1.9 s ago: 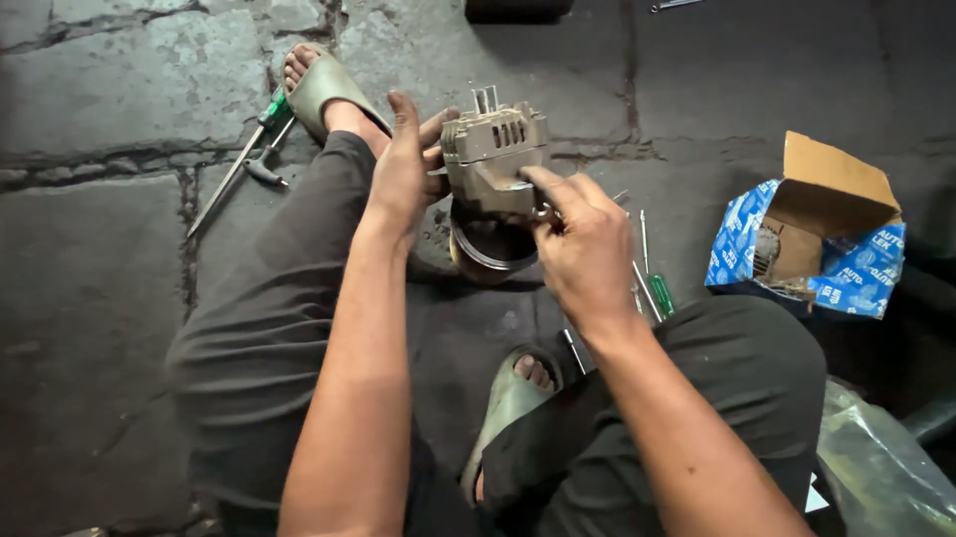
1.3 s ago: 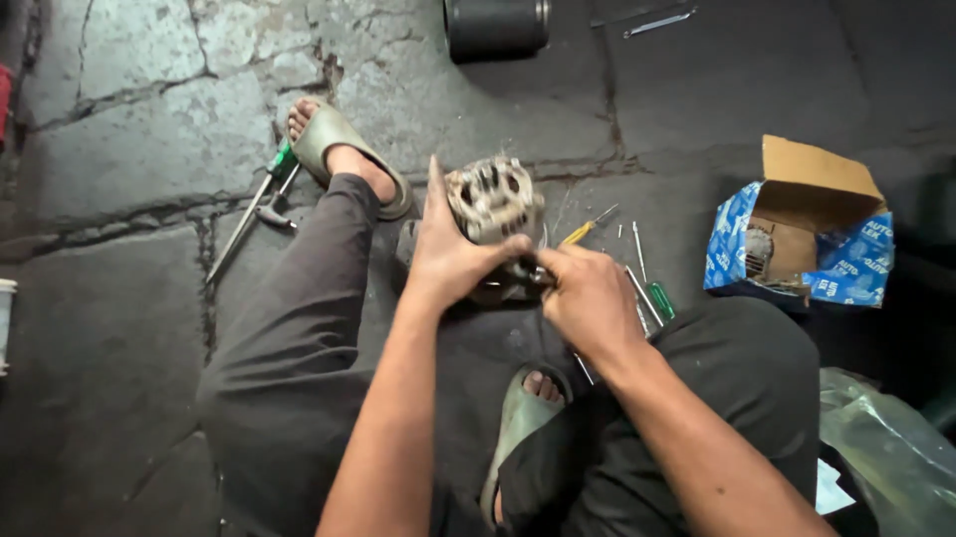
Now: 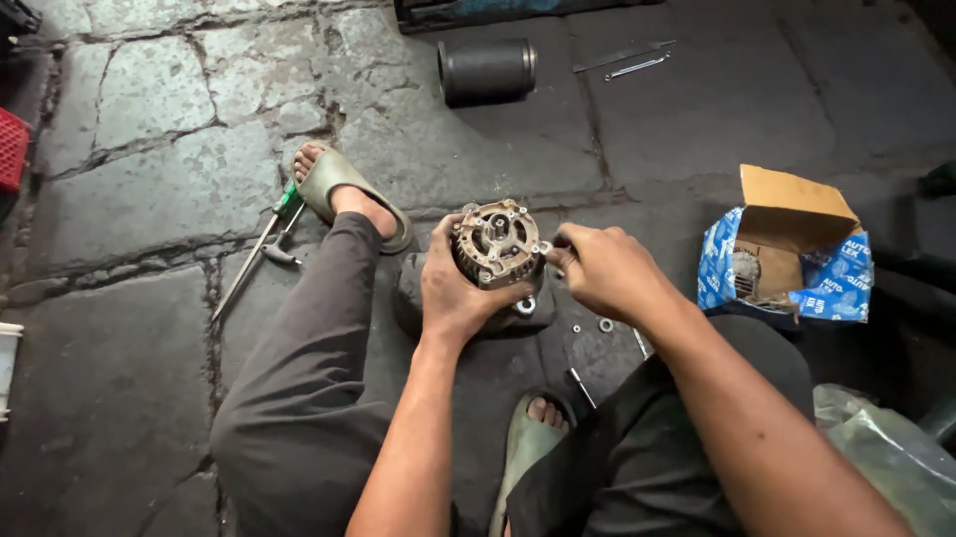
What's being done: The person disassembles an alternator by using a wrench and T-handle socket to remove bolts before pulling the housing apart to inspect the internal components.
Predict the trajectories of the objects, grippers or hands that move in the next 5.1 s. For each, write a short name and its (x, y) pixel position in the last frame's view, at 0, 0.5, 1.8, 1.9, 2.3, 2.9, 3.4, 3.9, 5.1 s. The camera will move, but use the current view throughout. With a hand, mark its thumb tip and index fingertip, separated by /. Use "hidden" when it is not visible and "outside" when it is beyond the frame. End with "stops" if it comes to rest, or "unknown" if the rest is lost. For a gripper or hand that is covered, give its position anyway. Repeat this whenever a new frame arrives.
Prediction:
small steel wrench: (550, 249) (584, 238) (554, 257) (553, 256) (554, 257) (589, 234) (576, 247) (571, 247) (575, 264)
left hand: (531, 284)/(461, 213) (528, 280)/(467, 204) (532, 284)/(461, 216) (534, 287)/(463, 217) (545, 280)/(461, 217) (534, 280)/(453, 219) (501, 285)/(462, 205) (532, 274)/(465, 259) (554, 343)/(521, 337)
right hand: (553, 252)/(558, 247) (579, 244)/(581, 228) (581, 266)/(577, 251) (584, 274)/(582, 257) (578, 278)/(580, 266) (592, 240)/(595, 240) (577, 249)/(585, 251) (577, 252)/(585, 255) (582, 267)/(586, 267)

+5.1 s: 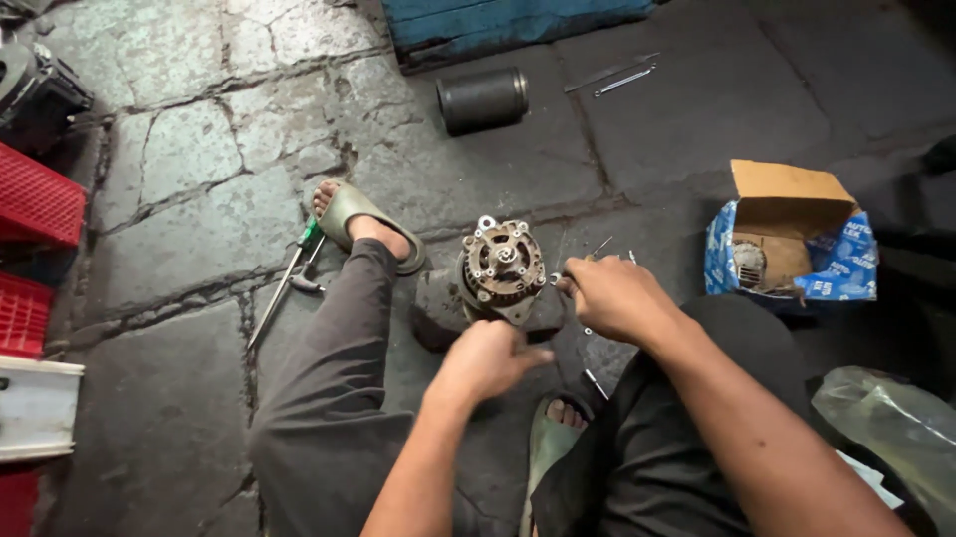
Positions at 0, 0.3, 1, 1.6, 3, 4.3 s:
small steel wrench: (563, 280) (564, 279) (555, 285) (551, 292) (549, 262) (551, 270)
left hand: (549, 358)/(519, 354) (504, 325)/(447, 237) (534, 310)/(471, 230) (532, 307)/(470, 245) (528, 297)/(451, 247) (532, 296)/(453, 244)
right hand: (569, 283)/(574, 282) (563, 283)/(568, 279) (556, 293)/(560, 288) (549, 294)/(555, 294) (562, 287)/(566, 273) (577, 280)/(571, 270)

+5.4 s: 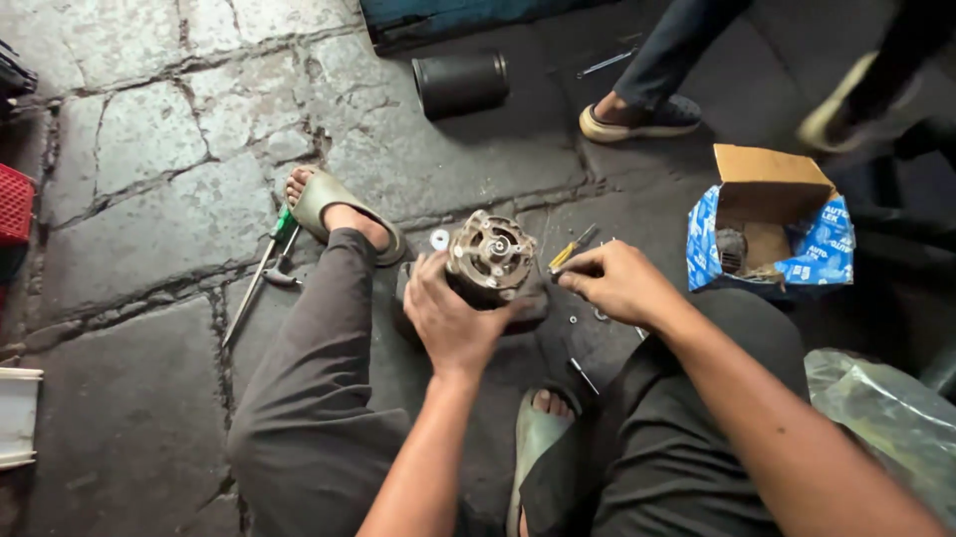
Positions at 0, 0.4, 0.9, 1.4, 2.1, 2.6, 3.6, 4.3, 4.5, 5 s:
small steel wrench: (562, 277) (538, 298) (546, 276) (541, 272) (566, 300) (547, 288) (540, 273) (547, 281) (561, 270) (539, 279)
left hand: (522, 295)/(440, 250) (519, 296)/(439, 251) (523, 293)/(444, 225) (514, 298)/(446, 225) (516, 294)/(455, 224) (521, 287)/(455, 221) (522, 298)/(455, 226) (525, 287)/(444, 225) stops
right hand: (568, 283)/(566, 276) (539, 300)/(549, 315) (543, 270)/(547, 291) (543, 273)/(554, 290) (537, 274)/(547, 298) (541, 268)/(545, 295) (542, 270)/(555, 288) (545, 273)/(556, 287) (557, 262)/(568, 290) (537, 274)/(553, 293)

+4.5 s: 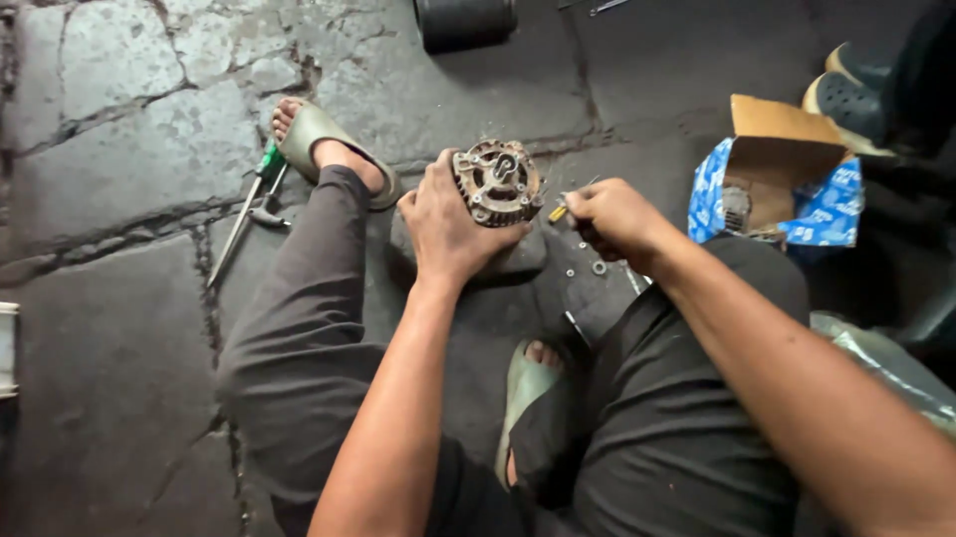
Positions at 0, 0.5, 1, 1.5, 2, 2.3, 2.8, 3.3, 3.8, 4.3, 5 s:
grey metal alternator: (496, 185) (499, 191) (494, 198) (489, 185) (450, 175) (405, 172) (404, 167) (430, 177) (413, 190) (404, 199) (509, 244)
small steel wrench: (571, 204) (546, 213) (546, 227) (568, 192) (594, 194) (577, 190) (576, 196) (571, 203) (570, 203) (567, 205) hidden
left hand: (524, 227)/(450, 150) (521, 233)/(451, 151) (523, 228)/(440, 166) (516, 219)/(439, 154) (460, 190)/(428, 151) (381, 182)/(383, 152) (379, 186)/(385, 144) (406, 213)/(419, 162) (338, 216)/(426, 152) (329, 237)/(417, 166) (527, 291)/(451, 168)
right hand: (567, 196)/(576, 225) (544, 209)/(560, 229) (549, 221)/(556, 229) (571, 177)/(570, 205) (594, 179)/(591, 208) (579, 181)/(576, 212) (576, 190)/(575, 217) (572, 196)/(571, 224) (570, 198)/(569, 226) (569, 199)/(566, 230) (596, 184)/(531, 210)

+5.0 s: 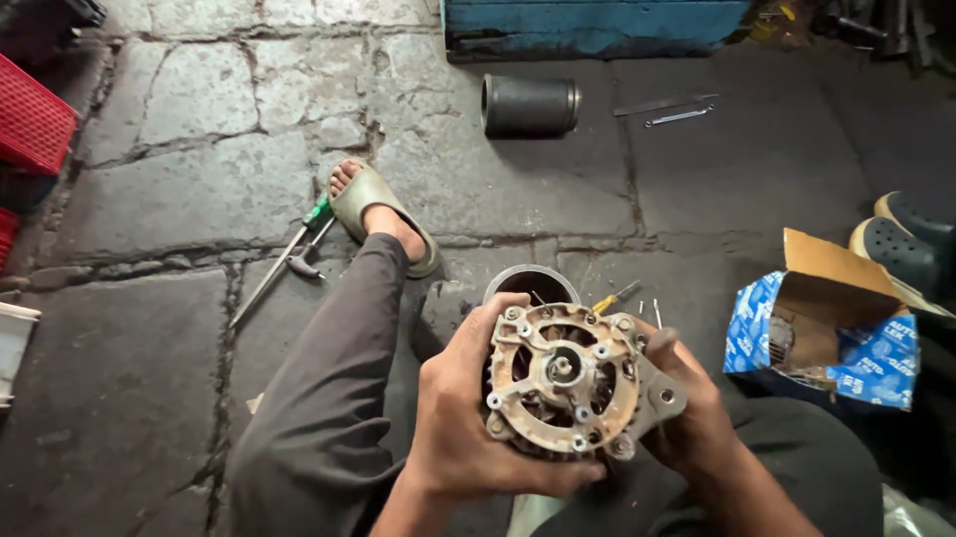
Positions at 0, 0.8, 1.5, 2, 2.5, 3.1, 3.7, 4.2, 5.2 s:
grey metal alternator: (568, 379) (574, 384) (591, 402) (593, 404) (599, 402) (671, 436) (652, 441) (637, 443) (635, 426)
small steel wrench: hidden hidden hidden hidden hidden (801, 391) (778, 398) (768, 402) hidden
left hand: (596, 464)/(521, 291) (581, 443)/(518, 297) (595, 455)/(542, 312) (591, 461)/(543, 317) (574, 408)/(555, 324) (584, 424)/(570, 409) (568, 436)/(582, 444) (566, 421)/(562, 429) (617, 433)/(539, 399)
right hand: (671, 325)/(585, 328) (641, 315)/(579, 319) (652, 321)/(581, 331) (651, 325)/(581, 331) (644, 355)/(613, 326) (758, 430)/(710, 351) (786, 497)/(690, 374) (773, 501)/(682, 367) (697, 376)/(636, 334)

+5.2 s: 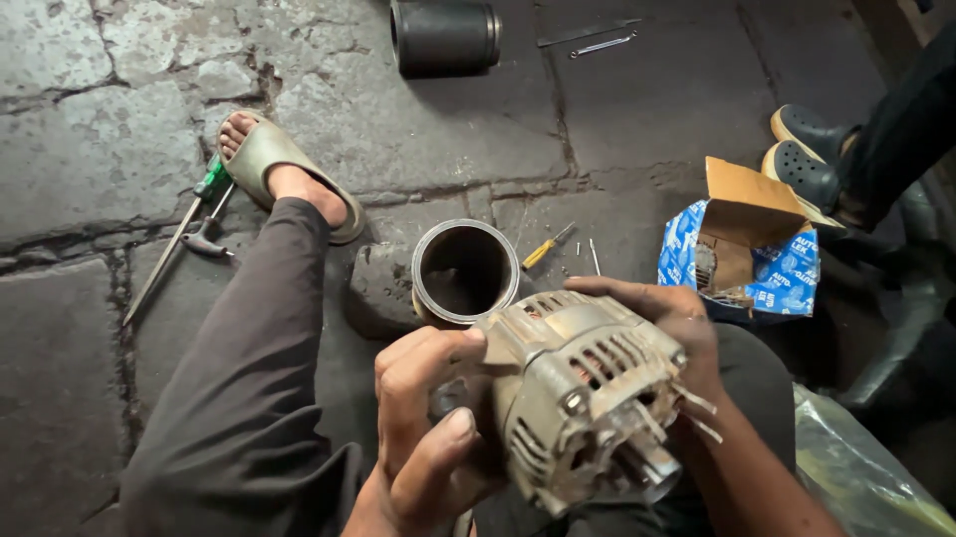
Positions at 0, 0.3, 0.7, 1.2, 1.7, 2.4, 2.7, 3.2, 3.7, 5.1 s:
grey metal alternator: (580, 400) (577, 398) (588, 384) (604, 354) (629, 415) (676, 409) (589, 361) (572, 360) (578, 366) (553, 336)
small steel wrench: hidden hidden hidden (730, 320) (807, 305) (925, 379) (851, 350) (833, 356) (849, 360) (727, 344)
left hand: (560, 415)/(463, 410) (583, 451)/(445, 427) (656, 489)/(459, 331) (727, 474)/(540, 334) outside/(539, 365) (711, 532)/(634, 357) (632, 471)/(560, 334) (637, 509)/(564, 332) (650, 519)/(566, 314) (595, 441)/(552, 387)
right hand: (640, 331)/(574, 288) (620, 277)/(546, 295) (640, 322)/(579, 330) (680, 298)/(627, 310) (737, 269)/(736, 363) (865, 328)/(716, 251) (751, 315)/(688, 252) (824, 285)/(640, 255) (810, 303)/(645, 258) (654, 316)/(614, 310)

